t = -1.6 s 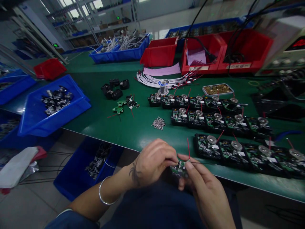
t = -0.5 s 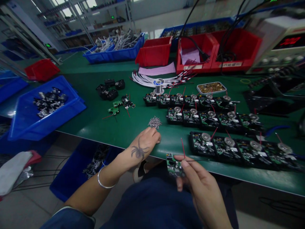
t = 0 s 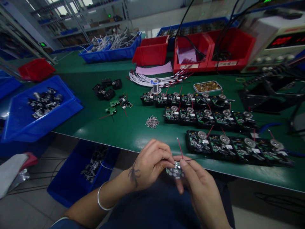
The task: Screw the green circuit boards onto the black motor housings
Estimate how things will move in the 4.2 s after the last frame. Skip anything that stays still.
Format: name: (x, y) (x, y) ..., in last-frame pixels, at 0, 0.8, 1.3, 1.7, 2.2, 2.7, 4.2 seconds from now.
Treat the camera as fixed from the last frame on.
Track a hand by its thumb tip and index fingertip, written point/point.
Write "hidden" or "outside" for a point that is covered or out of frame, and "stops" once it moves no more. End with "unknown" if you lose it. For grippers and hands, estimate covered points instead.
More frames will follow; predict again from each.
green circuit board with wires: (175, 170) (178, 164) (176, 165) (178, 164) (180, 166) (180, 166) hidden
black motor housing: (106, 94) (106, 94) (106, 94) (106, 94) (106, 94) (106, 94) (101, 88)
left hand: (174, 163)/(174, 163) (154, 128)/(154, 128) (157, 136)/(162, 135) (177, 179)/(180, 184) (177, 166)/(177, 166) (146, 125)/(147, 125) (115, 90)/(112, 87)
right hand: (179, 158)/(172, 160) (184, 155)/(175, 158) (183, 157)/(175, 159) (186, 158)/(180, 161) (185, 158)/(180, 160) (187, 156)/(179, 158) unknown

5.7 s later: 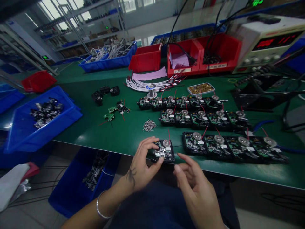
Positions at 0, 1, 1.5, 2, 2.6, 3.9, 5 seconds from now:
green circuit board with wires: (163, 151) (162, 151) (165, 151) (164, 149) (159, 137) (174, 140) (174, 140)
black motor housing: (162, 153) (161, 153) (164, 152) (163, 150) (161, 139) (174, 142) (174, 142)
green circuit board with wires: (113, 109) (113, 109) (113, 109) (113, 109) (113, 109) (114, 109) (178, 169)
left hand: (161, 157)/(159, 149) (166, 162)/(159, 150) (165, 161)/(160, 149) (164, 160)/(159, 144) (164, 149)/(156, 143) (108, 111)/(115, 113) (173, 181)/(177, 180)
right hand: (177, 165)/(176, 154) (171, 167)/(168, 151) (172, 165)/(172, 148) (174, 165)/(174, 150) (178, 171)/(177, 154) (169, 174)/(165, 163) (180, 164)/(178, 160)

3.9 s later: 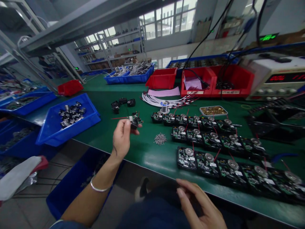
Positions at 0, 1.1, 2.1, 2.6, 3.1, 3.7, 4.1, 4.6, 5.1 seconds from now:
green circuit board with wires: (135, 121) (190, 187) (187, 193) (188, 196) (186, 197) (184, 193) (185, 192) (187, 196) (188, 190)
left hand: (129, 121)/(133, 123) (186, 198)/(189, 198) (179, 180)/(181, 179) (182, 188)/(186, 192) (182, 188)/(182, 190) (158, 143)/(159, 145) (163, 150)/(166, 151) (185, 189)/(187, 187) (172, 163)/(174, 160)
right hand: (180, 191)/(177, 180) (192, 183)/(189, 179) (193, 182)/(187, 182) (193, 183)/(186, 186) (190, 182)/(185, 185) (192, 181)/(186, 184) (192, 180)/(186, 183) (192, 181)/(186, 184) (195, 181)/(187, 183)

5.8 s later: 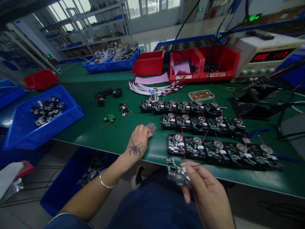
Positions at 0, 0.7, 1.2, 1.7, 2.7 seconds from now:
left hand: (151, 132)/(150, 136) (171, 177)/(170, 178) (171, 173)/(173, 181) (158, 143)/(159, 141) (170, 164)/(171, 161)
right hand: (185, 163)/(178, 166) (185, 164)/(181, 168) (185, 164)/(183, 168) (187, 162)/(184, 166) (188, 163)/(186, 167)

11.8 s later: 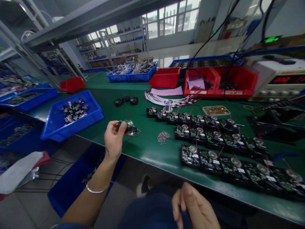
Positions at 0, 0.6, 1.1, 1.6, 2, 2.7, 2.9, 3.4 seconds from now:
green circuit board with wires: (128, 127) (196, 182) (193, 187) (190, 189) (191, 186) (194, 187) (206, 187) (198, 186)
left hand: (129, 124)/(126, 127) (199, 199)/(199, 179) (196, 217)/(193, 179) (187, 199)/(181, 197) (189, 200)/(183, 198) (201, 207)/(187, 197) (207, 215)/(202, 199) (205, 204)/(203, 201)

